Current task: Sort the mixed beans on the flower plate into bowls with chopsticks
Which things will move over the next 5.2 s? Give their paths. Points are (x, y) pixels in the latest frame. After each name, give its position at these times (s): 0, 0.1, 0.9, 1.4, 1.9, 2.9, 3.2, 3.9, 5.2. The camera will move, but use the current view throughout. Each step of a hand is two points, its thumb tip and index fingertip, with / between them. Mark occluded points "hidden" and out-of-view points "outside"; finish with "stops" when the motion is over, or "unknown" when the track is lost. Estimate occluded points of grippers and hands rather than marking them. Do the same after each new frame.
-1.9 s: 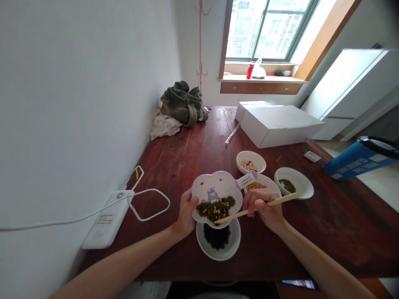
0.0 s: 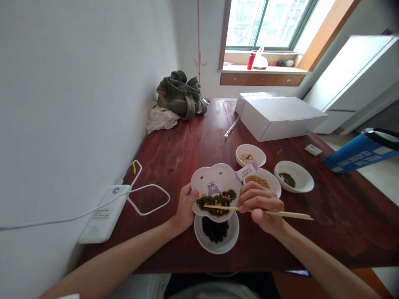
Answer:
pair of wooden chopsticks: (258, 212) (257, 218) (253, 216) (272, 215) (272, 206) (259, 198) (258, 198) (266, 199) (282, 210)
left hand: (200, 189)/(205, 191) (198, 187)/(203, 189) (201, 189)/(206, 193) (202, 186)/(201, 194) (201, 184)/(199, 194) (202, 185)/(203, 184) (201, 184)/(202, 184) (199, 185)/(201, 184) (198, 186)/(199, 186)
right hand: (252, 224)/(237, 218) (250, 235)/(232, 218) (247, 236)/(235, 219) (255, 220)/(248, 218) (268, 209)/(253, 210) (258, 199)/(245, 200) (255, 198)/(242, 197) (276, 194)/(246, 201) (249, 215)/(254, 212)

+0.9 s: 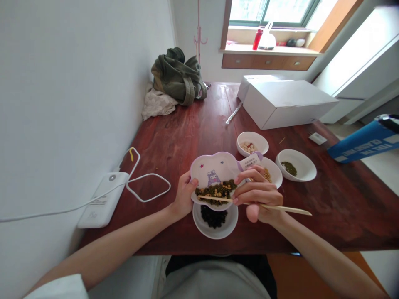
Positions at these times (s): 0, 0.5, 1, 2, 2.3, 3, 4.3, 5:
pair of wooden chopsticks: (255, 204) (275, 204) (275, 195) (262, 186) (261, 186) (269, 187) (287, 198) (300, 206)
left hand: (200, 176)/(206, 180) (201, 174)/(200, 181) (201, 172)/(198, 181) (201, 172)/(202, 171) (200, 171)/(202, 172) (198, 172)/(200, 171) (197, 173)/(198, 174) (200, 173)/(197, 177)
right hand: (247, 224)/(236, 206) (258, 209)/(249, 206) (273, 197)/(255, 198) (262, 187)/(246, 188) (258, 186)/(243, 185) (281, 182)/(247, 189) (250, 203)/(256, 200) (241, 194)/(256, 204)

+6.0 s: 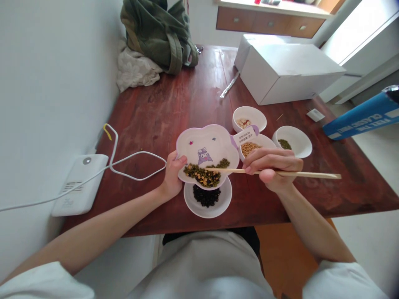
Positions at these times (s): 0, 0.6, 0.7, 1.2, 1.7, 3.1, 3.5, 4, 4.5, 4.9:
pair of wooden chopsticks: (273, 173) (270, 173) (269, 173) (266, 173) (266, 175) (270, 172) (270, 174) (267, 173) (268, 169) (263, 170)
right hand: (258, 183)/(245, 178) (251, 177)/(245, 181) (254, 178)/(247, 181) (252, 178)/(249, 182) (253, 183)/(248, 184) (264, 179)/(251, 180) (253, 183)/(247, 184) (256, 184)/(249, 184) (272, 164)/(254, 175) (256, 170)/(243, 172)

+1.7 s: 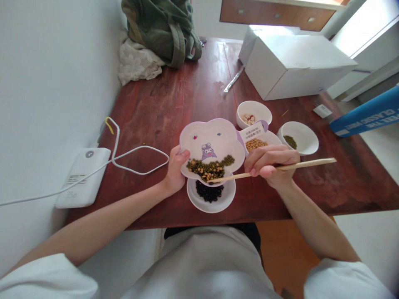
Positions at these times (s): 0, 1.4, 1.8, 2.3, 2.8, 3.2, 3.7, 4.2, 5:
pair of wooden chopsticks: (272, 170) (277, 167) (276, 169) (273, 168) (274, 164) (269, 165) (276, 160) (270, 160) (272, 161)
left hand: (189, 148)/(191, 156) (191, 148)/(189, 158) (191, 149)/(188, 159) (191, 148)/(186, 158) (193, 147)/(186, 162) (189, 145)/(181, 160) (187, 141)/(191, 148) unknown
right hand: (259, 177)/(253, 179) (270, 174)/(256, 176) (259, 178)/(252, 180) (262, 179)/(253, 179) (280, 159)/(259, 171) (262, 165)/(247, 168) (294, 151)/(262, 157) (281, 147)/(253, 154) (321, 144)/(254, 138)

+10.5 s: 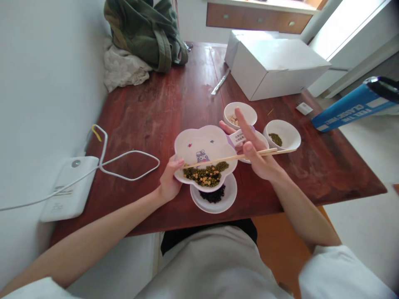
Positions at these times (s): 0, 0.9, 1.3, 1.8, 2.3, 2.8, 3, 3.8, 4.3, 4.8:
pair of wooden chopsticks: (239, 157) (218, 107) (217, 131) (236, 153) (271, 155) (271, 155) (265, 158) (262, 159) stops
left hand: (181, 157)/(189, 154) (183, 155)/(193, 150) (184, 153)/(191, 149) (181, 152)/(181, 162) (178, 152)/(182, 158) stops
right hand: (245, 141)/(228, 111) (150, 132)/(186, 128) (176, 135)/(200, 151) (206, 169)/(209, 174) (276, 161)/(240, 162) (275, 164)/(246, 167) (255, 170)/(241, 173) (255, 168)/(243, 171) (254, 164)/(242, 171) (259, 163)/(243, 169)

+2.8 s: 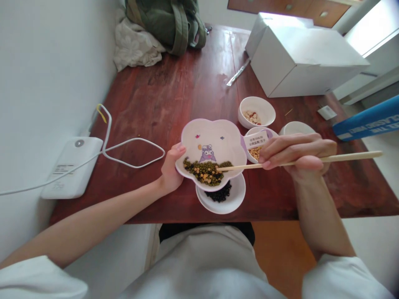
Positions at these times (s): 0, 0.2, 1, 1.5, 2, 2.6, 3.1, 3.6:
pair of wooden chopsticks: (299, 161) (290, 164) (286, 163) (284, 162) (286, 161) (281, 164) (278, 163) (276, 163)
right hand: (304, 172)/(264, 170) (277, 176)/(256, 176) (279, 173)/(259, 174) (278, 169)/(257, 174) (284, 168)/(260, 172) (287, 168)/(257, 174) (274, 165)/(254, 171) (276, 161)/(253, 171)

